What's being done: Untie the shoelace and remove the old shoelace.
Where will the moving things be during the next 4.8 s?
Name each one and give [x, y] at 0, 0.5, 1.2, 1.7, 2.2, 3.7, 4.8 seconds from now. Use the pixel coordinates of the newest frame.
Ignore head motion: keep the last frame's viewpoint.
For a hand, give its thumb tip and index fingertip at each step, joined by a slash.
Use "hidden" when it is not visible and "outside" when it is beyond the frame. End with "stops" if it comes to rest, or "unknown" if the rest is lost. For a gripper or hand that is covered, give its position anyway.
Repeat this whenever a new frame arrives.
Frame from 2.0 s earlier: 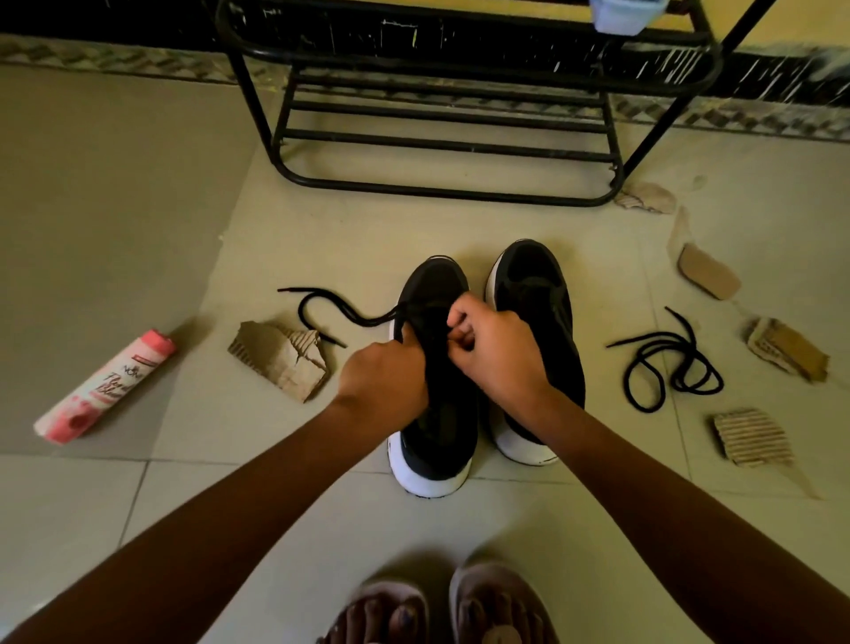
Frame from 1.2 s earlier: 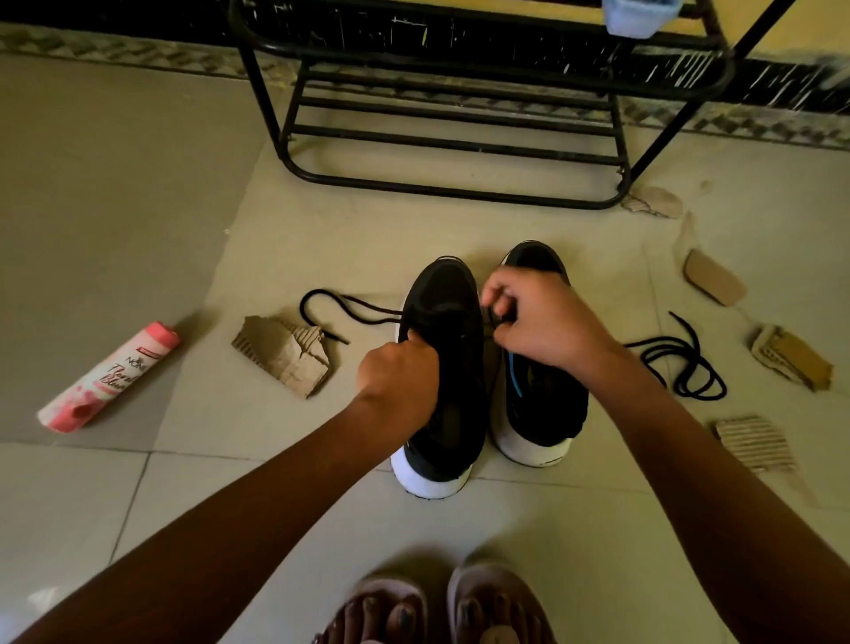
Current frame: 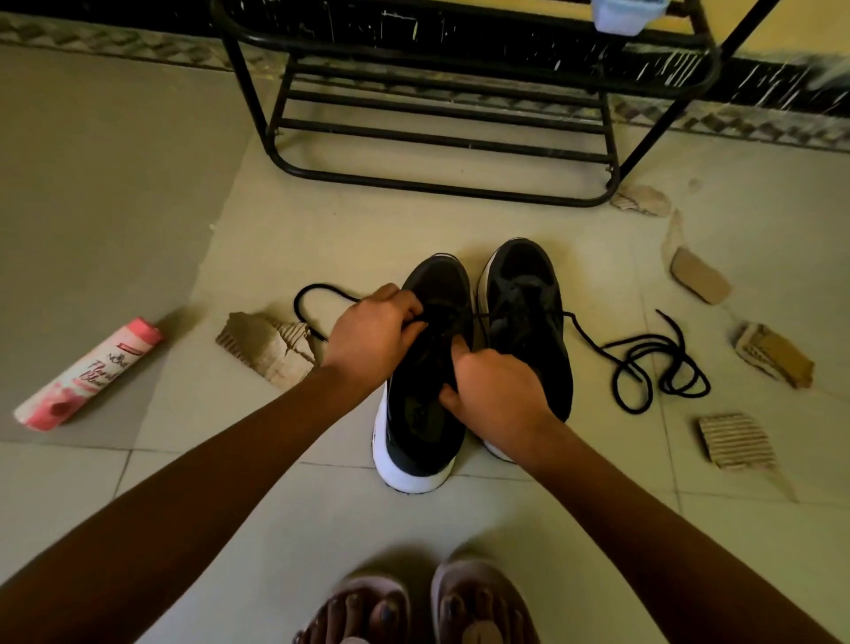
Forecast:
black sneaker with white sole: [425, 376] [425, 378] [423, 383] [424, 383] [425, 380] [436, 384] [438, 387]
single black shoelace: [438, 319] [433, 318] [369, 291] [334, 252] [345, 287] [374, 312] [405, 322]
left hand: [423, 316]/[419, 306] [426, 318]/[420, 300] [319, 262]/[346, 232] [299, 206]/[319, 216] [337, 316]/[334, 274] [399, 369]/[402, 321] [400, 373]/[407, 325]
right hand: [438, 369]/[449, 328] [447, 364]/[450, 331] [452, 368]/[451, 359] [452, 362]/[448, 363] [427, 375]/[459, 381] [453, 327]/[458, 307] [509, 304]/[493, 287]

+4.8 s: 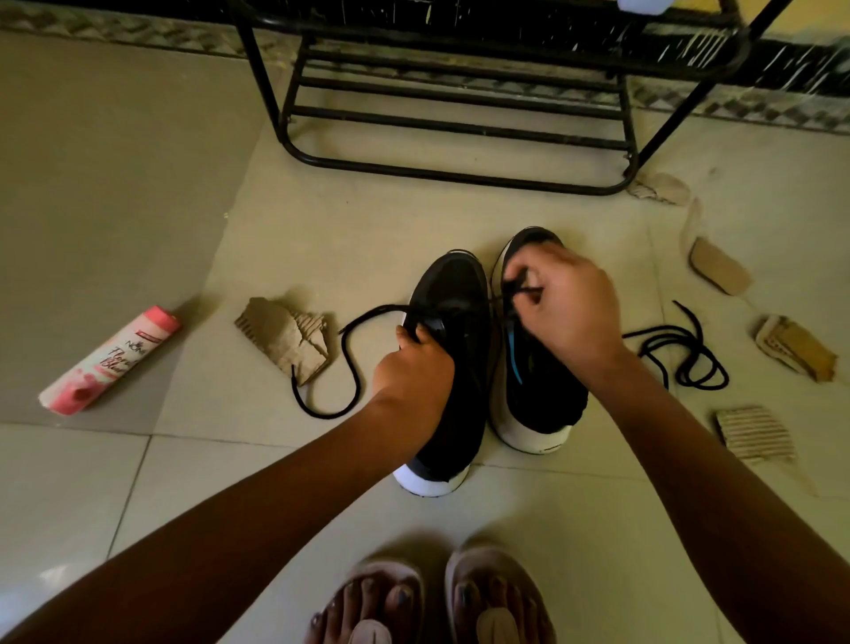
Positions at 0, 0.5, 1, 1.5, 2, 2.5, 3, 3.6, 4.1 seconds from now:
single black shoelace: [418, 311] [466, 304] [447, 312] [449, 312] [450, 279] [409, 254] [406, 249] [364, 261] [365, 253]
left hand: [413, 362]/[420, 314] [414, 360]/[421, 313] [443, 282]/[433, 283] [448, 315]/[445, 305] [461, 271]/[454, 256] [409, 225]/[403, 259] [412, 225]/[368, 268] [299, 161]/[362, 225] [292, 157]/[358, 227]
right hand: [524, 292]/[508, 276] [618, 198]/[641, 217] [451, 382]/[456, 338] [448, 370]/[454, 331] [448, 365]/[455, 340] [448, 363]/[453, 321] [449, 365]/[453, 327] [450, 368]/[455, 327] [451, 370]/[456, 335]

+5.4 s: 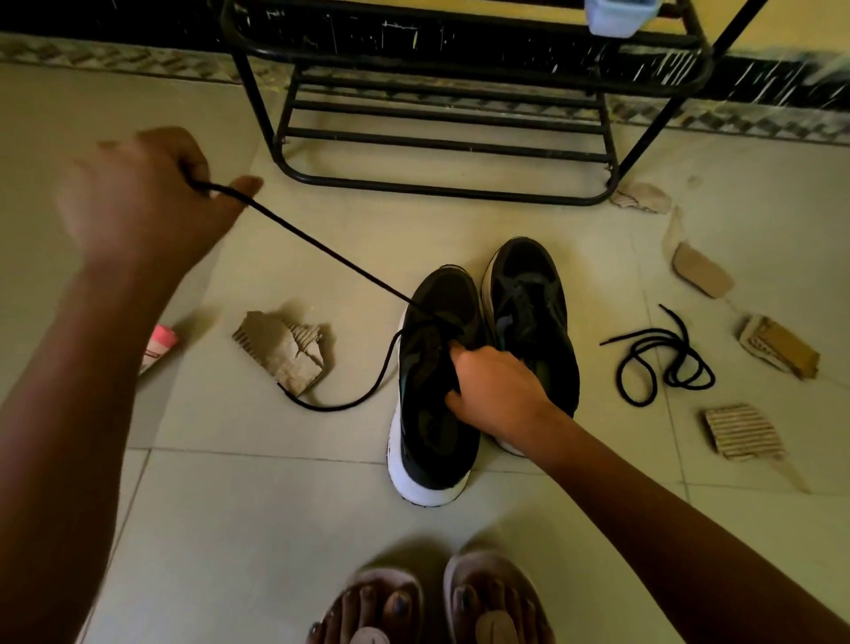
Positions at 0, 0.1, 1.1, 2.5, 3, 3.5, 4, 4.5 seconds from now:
single black shoelace: [352, 266] [356, 298] [464, 268] [539, 250] [592, 245] [541, 196] [543, 213] [426, 219]
left hand: [268, 168]/[204, 187] [291, 234]/[267, 228] [413, 374]/[413, 379] [416, 373]/[413, 376] [464, 356]/[410, 349] [560, 287]/[558, 247] [440, 218]/[459, 242] [370, 140]/[395, 154]
right hand: [443, 381]/[448, 351] [434, 383]/[446, 360] [518, 265]/[512, 253] [568, 254]/[571, 249] [599, 269]/[590, 221] [565, 176]/[602, 148] [726, 193]/[775, 131] [494, 326]/[478, 309]

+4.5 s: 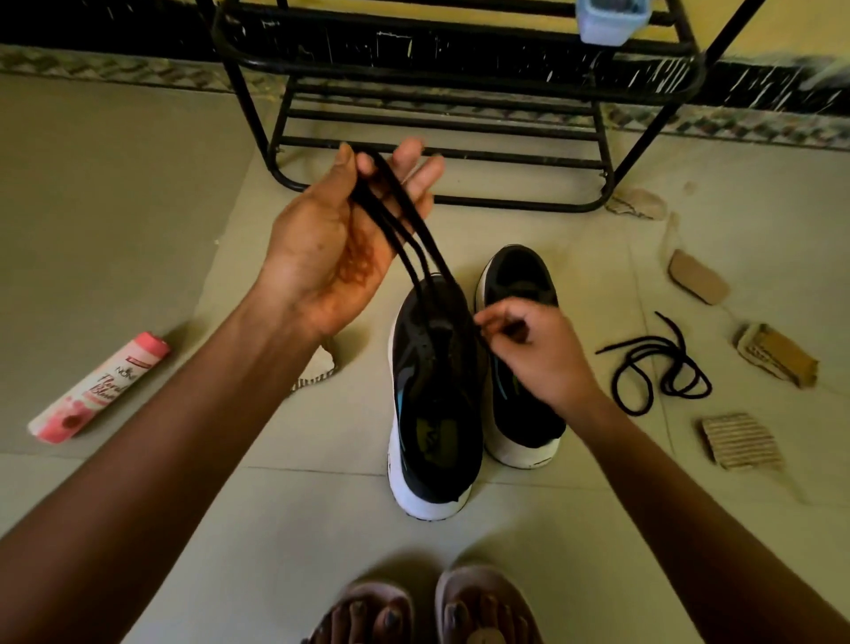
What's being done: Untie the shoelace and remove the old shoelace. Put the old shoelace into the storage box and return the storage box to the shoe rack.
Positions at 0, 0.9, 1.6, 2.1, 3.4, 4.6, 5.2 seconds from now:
black sneaker with white sole: [436, 397] [436, 397] [436, 397] [441, 396] [450, 380] [421, 351] [421, 351]
single black shoelace: [412, 232] [432, 273] [660, 278] [652, 355] stops
small white plastic storage box: [611, 27] [611, 27] [611, 27] [611, 27] [611, 27] [605, 20] [503, 121]
translucent blue box lid: [614, 8] [614, 8] [614, 8] [614, 8] [614, 8] outside [503, 106]
bundle of black shoelaces: hidden hidden hidden hidden outside [609, 3] [508, 104]
left hand: [356, 153]/[380, 168] [359, 233]/[380, 242] [455, 342]/[467, 337] [451, 407]/[436, 320] [477, 359]/[465, 293] [566, 42]/[571, 10] [502, 155]/[512, 74]
right hand: [486, 336]/[470, 320] [463, 304]/[454, 295] [687, 271]/[683, 248] [648, 391]/[637, 376] [553, 369]/[558, 328] [631, 17]/[627, 35] [535, 132]/[523, 126]

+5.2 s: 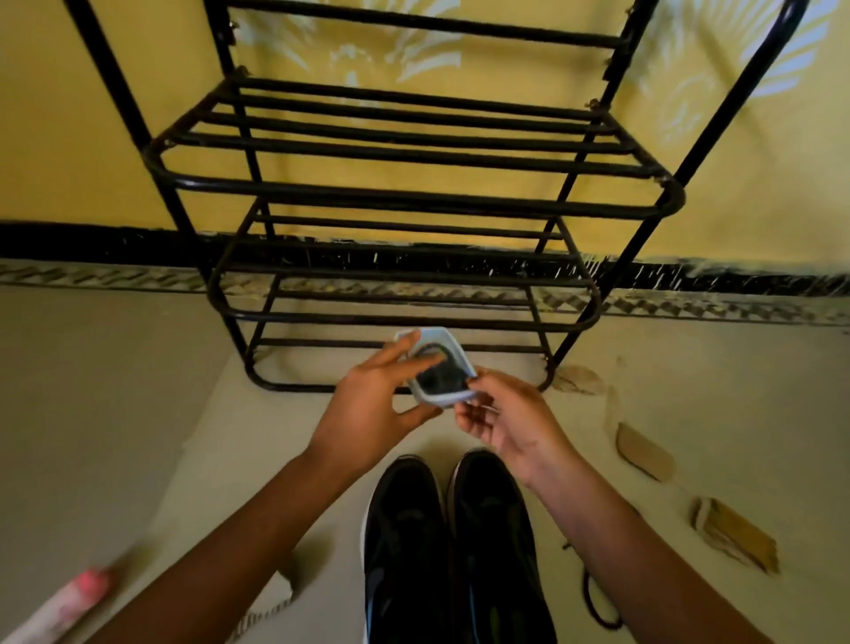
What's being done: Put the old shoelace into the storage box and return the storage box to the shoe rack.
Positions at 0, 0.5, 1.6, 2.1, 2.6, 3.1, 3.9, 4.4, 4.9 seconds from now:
small white plastic storage box: [440, 372] [364, 539] [335, 616] outside outside outside [338, 640] [331, 641] [348, 618]
translucent blue box lid: [437, 365] [355, 545] [295, 631] outside outside outside outside outside outside
bundle of black shoelaces: [440, 372] [357, 551] [312, 613] [305, 637] outside outside outside outside outside
left hand: [439, 409]/[441, 348] [348, 610]/[346, 537] outside/[306, 614] [294, 608]/[296, 584] [294, 610]/outside [215, 578]/[238, 603] outside [255, 635]/[256, 584] [342, 630]/[355, 586]
right hand: [466, 383]/[456, 378] [378, 533]/[342, 537] [340, 616]/[317, 586] outside/[313, 585] outside/[294, 629] outside/[304, 625] outside/[309, 602] [335, 627]/[300, 598] [364, 588]/[314, 586]

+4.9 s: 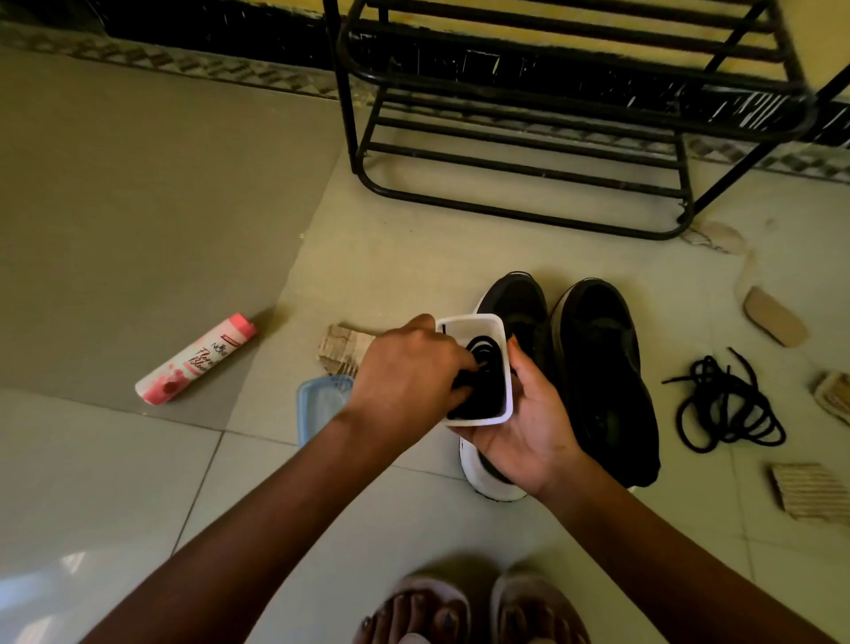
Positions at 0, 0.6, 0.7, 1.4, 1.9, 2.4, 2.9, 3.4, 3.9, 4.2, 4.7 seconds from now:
small white plastic storage box: [474, 370] [508, 338] [510, 335] [509, 341] [509, 343] [501, 348] [471, 375] [474, 364] [483, 367] [487, 370] [480, 387]
translucent blue box lid: [325, 409] [325, 409] [325, 409] [325, 409] [335, 426] [282, 431] [476, 367] [517, 363] [562, 367] [565, 373] [558, 400]
bundle of black shoelaces: [478, 377] [414, 344] [421, 378] [427, 378] [440, 403] stops
left hand: [482, 365]/[490, 341] [391, 339]/[390, 326] [396, 367]/[394, 354] [410, 379]/[408, 362] [370, 409]/[309, 368] [287, 388]/[303, 344] [457, 303]/[469, 294] [469, 301]/[477, 286] [465, 306]/[475, 312] [473, 322]/[481, 314] [478, 322]/[480, 335]
right hand: [502, 341]/[449, 338] [541, 316]/[496, 308] [545, 311]/[498, 305] [540, 317]/[490, 313] [538, 310]/[488, 311] [532, 324]/[484, 315] [503, 347]/[455, 336] [471, 368]/[453, 331] [491, 366]/[469, 342] [509, 337]/[495, 323] [507, 346]/[500, 335]

